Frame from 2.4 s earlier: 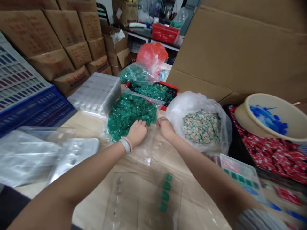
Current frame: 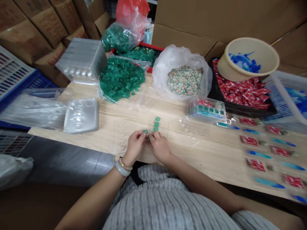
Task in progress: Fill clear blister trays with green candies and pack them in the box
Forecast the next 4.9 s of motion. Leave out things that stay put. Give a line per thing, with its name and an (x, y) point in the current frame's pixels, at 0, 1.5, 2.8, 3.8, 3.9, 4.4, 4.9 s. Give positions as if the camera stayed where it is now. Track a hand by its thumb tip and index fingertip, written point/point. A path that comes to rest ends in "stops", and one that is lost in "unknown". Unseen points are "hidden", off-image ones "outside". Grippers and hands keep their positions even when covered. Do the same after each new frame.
green square candy: (151, 135) (155, 142) stops
green square candy: (145, 132) (149, 134) (130, 115) (122, 94) (123, 92) (126, 96) (117, 116)
left hand: (147, 134)/(146, 135) (148, 135)/(148, 135) (132, 115)/(133, 110) (120, 90)/(122, 91) (122, 88)/(123, 90) (129, 97)/(130, 91) (117, 111)/(121, 113)
right hand: (149, 141)/(148, 139) (154, 144)/(152, 142) (141, 119)/(138, 120) (135, 88)/(135, 92) (128, 94)/(128, 94) (131, 96)/(130, 99) (142, 72)/(142, 76)

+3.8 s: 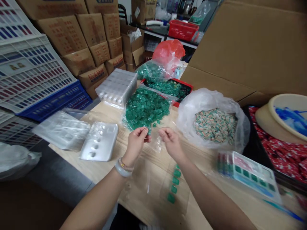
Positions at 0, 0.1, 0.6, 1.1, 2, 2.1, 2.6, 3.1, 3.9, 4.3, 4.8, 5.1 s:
green square candy: (148, 133) (150, 132) (152, 138) (137, 160) (129, 156) (129, 156) (137, 162) (137, 160) (137, 161) stops
green square candy: hidden hidden hidden hidden hidden hidden hidden hidden hidden (154, 126) (163, 125) (160, 133)
left hand: (148, 129)/(148, 129) (150, 129)/(150, 129) (156, 141)/(158, 133) (139, 155)/(141, 155) (128, 159)/(129, 152) (129, 160)/(130, 151) (136, 164)/(139, 158) (136, 165)/(140, 158) (135, 166)/(139, 161) (140, 150)/(142, 145) (153, 116)/(154, 114) (160, 135)/(161, 137)
right hand: (162, 130)/(161, 133) (155, 136)/(154, 134) (157, 138)/(155, 141) (173, 112)/(171, 115) (165, 117)/(161, 114) (156, 139)/(154, 140) (140, 162)/(139, 165) (141, 160)/(139, 163) (140, 162)/(138, 162) (158, 131)/(154, 128) (166, 126)/(165, 122) (162, 134)/(161, 132)

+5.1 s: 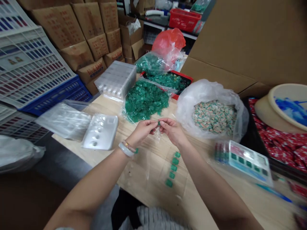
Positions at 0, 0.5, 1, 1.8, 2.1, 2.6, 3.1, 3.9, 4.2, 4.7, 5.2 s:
green square candy: (159, 123) (147, 145) (140, 159) (139, 160) (139, 161) (140, 154) stops
green square candy: hidden (140, 157) (136, 161) (129, 167) (133, 165) (144, 164) (135, 160) (138, 160) stops
left hand: (158, 123)/(159, 125) (146, 148)/(146, 151) (121, 166)/(126, 165) (127, 169)/(130, 159) (136, 168)/(135, 163) (125, 162)/(127, 162) (128, 166)/(130, 165) (134, 146)/(137, 149) (142, 92)/(141, 95) (140, 121)/(138, 121) (140, 119)/(140, 116)
right hand: (160, 123)/(159, 121) (148, 150)/(141, 144) (137, 167)/(133, 163) (135, 171)/(129, 162) (137, 172)/(133, 166) (142, 166)/(142, 161) (135, 167)/(134, 165) (136, 168)/(132, 164) (156, 133)/(153, 133) (160, 116)/(157, 116) (160, 126)/(156, 122)

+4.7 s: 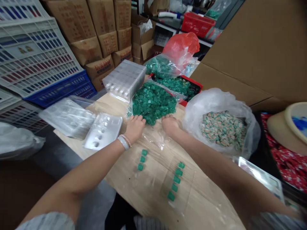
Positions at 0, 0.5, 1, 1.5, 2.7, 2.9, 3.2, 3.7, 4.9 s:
clear blister tray: (179, 183) (179, 183) (179, 183) (179, 183) (179, 183) (179, 183) (179, 183) (181, 184) (169, 192)
green square candy: (171, 196) (171, 196) (171, 196) (171, 196) (171, 196) (171, 196) (171, 196) (175, 197) (161, 206)
green square candy: hidden (166, 132) (140, 193) (139, 176) (140, 173) stops
green square candy: hidden (147, 120) (126, 179) (131, 183) (139, 185) (138, 183) (139, 180) (136, 180) (136, 180)
left hand: (146, 125)/(144, 125) (148, 124)/(148, 120) (128, 188)/(128, 174) (132, 192)/(132, 182) (133, 189)/(136, 183) (133, 190)/(138, 181) (137, 187)/(139, 183) (182, 209)/(189, 189) (175, 110)/(174, 110)
right hand: (167, 122)/(164, 121) (168, 133)/(165, 129) (140, 198)/(139, 187) (140, 180)/(138, 177) (143, 192)/(140, 186) (141, 189)/(139, 183) (140, 189)/(137, 182) (205, 206)/(205, 202) (193, 136)/(188, 137)

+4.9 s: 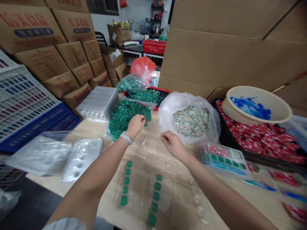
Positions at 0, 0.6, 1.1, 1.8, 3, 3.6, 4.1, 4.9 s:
green square candy: hidden (154, 119) (171, 143) (168, 142) stops
left hand: (145, 119)/(146, 120) (143, 105)/(142, 104) (166, 143)/(167, 141) (162, 147)/(164, 145) (164, 150)/(166, 147) (164, 152)/(166, 148) stops
right hand: (164, 137)/(161, 139) (154, 120)/(153, 118) (174, 145)/(171, 143) (171, 144)/(168, 140) (168, 148)/(164, 147) (172, 152)/(170, 149) (172, 151)/(168, 149) (170, 148)/(168, 145)

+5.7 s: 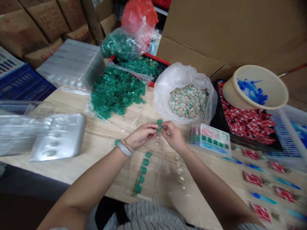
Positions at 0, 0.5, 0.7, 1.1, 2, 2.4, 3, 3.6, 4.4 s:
green square candy: (158, 130) (152, 128) (153, 128) (157, 131) (163, 132) (157, 128) stops
green square candy: hidden hidden hidden hidden hidden hidden hidden (117, 77) (98, 80)
left hand: (157, 132)/(161, 127) (152, 130)/(153, 125) (153, 131)/(153, 124) (158, 127)/(158, 130) (153, 125)/(150, 132) (151, 130)/(150, 135) (111, 79)/(112, 81) (120, 83)/(120, 82) (100, 72)/(104, 71)
right hand: (164, 130)/(161, 127) (158, 127)/(155, 128) (159, 128)/(155, 125) (159, 133)/(157, 128) (165, 133)/(165, 131) (158, 130)/(153, 128) (158, 108)/(155, 105) (141, 92)/(139, 89) (141, 95)/(140, 95)

